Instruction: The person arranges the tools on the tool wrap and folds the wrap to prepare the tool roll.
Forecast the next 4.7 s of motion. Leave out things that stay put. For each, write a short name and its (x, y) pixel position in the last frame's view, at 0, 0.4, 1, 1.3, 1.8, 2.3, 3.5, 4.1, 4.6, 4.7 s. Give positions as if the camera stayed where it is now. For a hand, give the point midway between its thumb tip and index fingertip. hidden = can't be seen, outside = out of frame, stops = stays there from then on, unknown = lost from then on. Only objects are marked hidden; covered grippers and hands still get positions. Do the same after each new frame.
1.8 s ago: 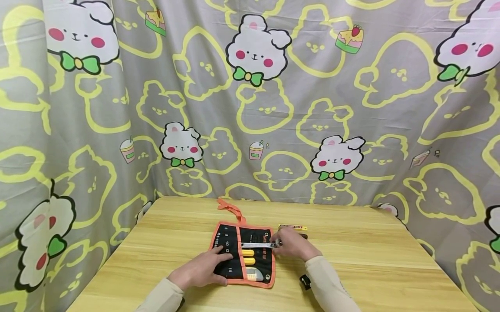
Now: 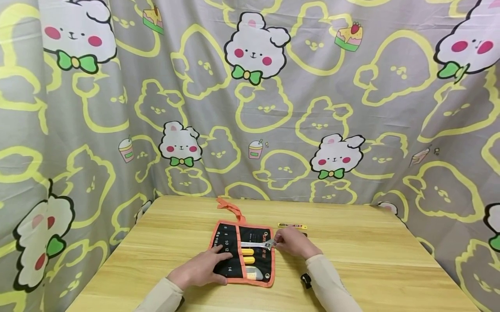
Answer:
right hand: (277, 248) (272, 248) (268, 247) (266, 247) (263, 247) (261, 248) (254, 246) (259, 244) (276, 238) (279, 237)

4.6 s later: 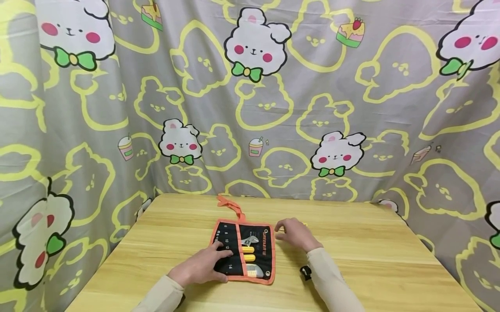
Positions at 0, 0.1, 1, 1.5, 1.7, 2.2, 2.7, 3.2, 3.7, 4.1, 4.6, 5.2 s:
black-handled screwdriver: (296, 234) (296, 234) (296, 234) (290, 233) (289, 233) (288, 233) (283, 230) (276, 230) (264, 235) (263, 234) (260, 234) (255, 234)
right hand: (276, 236) (280, 235) (301, 236) (303, 236) (303, 236) (303, 236) (299, 231) (292, 230) (279, 234) (271, 235) (269, 236) (264, 236)

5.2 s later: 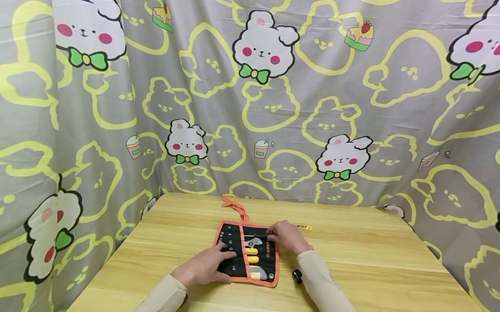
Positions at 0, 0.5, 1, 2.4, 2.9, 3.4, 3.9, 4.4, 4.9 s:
black-handled screwdriver: (263, 234) (261, 233) (259, 233) (257, 233) (254, 233) (250, 234) stops
right hand: (268, 238) (264, 238) (264, 238) (262, 238) (259, 237) (254, 237) stops

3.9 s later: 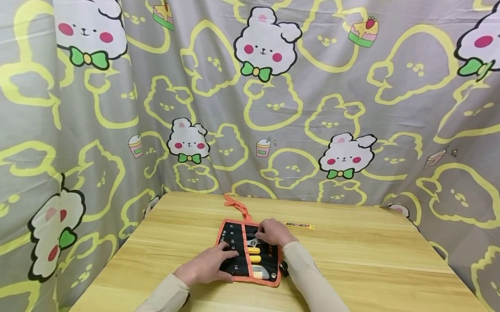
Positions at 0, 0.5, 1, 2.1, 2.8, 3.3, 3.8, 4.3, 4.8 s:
right hand: (257, 239) (257, 239) (254, 239) (253, 239) (283, 230) (304, 223) (312, 226) (311, 233) (311, 237)

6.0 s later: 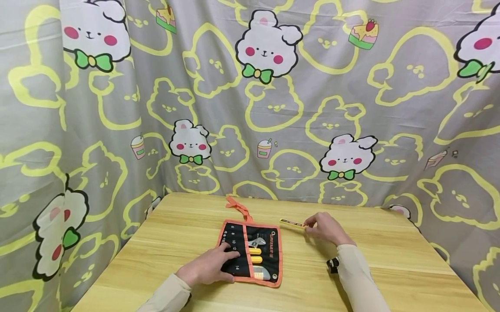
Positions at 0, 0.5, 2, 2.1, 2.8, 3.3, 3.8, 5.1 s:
yellow utility knife: (295, 224) (286, 223) (263, 227) (263, 227) (262, 226) (260, 227) (260, 229) (258, 231)
right hand: (306, 230) (297, 229) (272, 230) (272, 229) (271, 228) (269, 228) (269, 231) (267, 234)

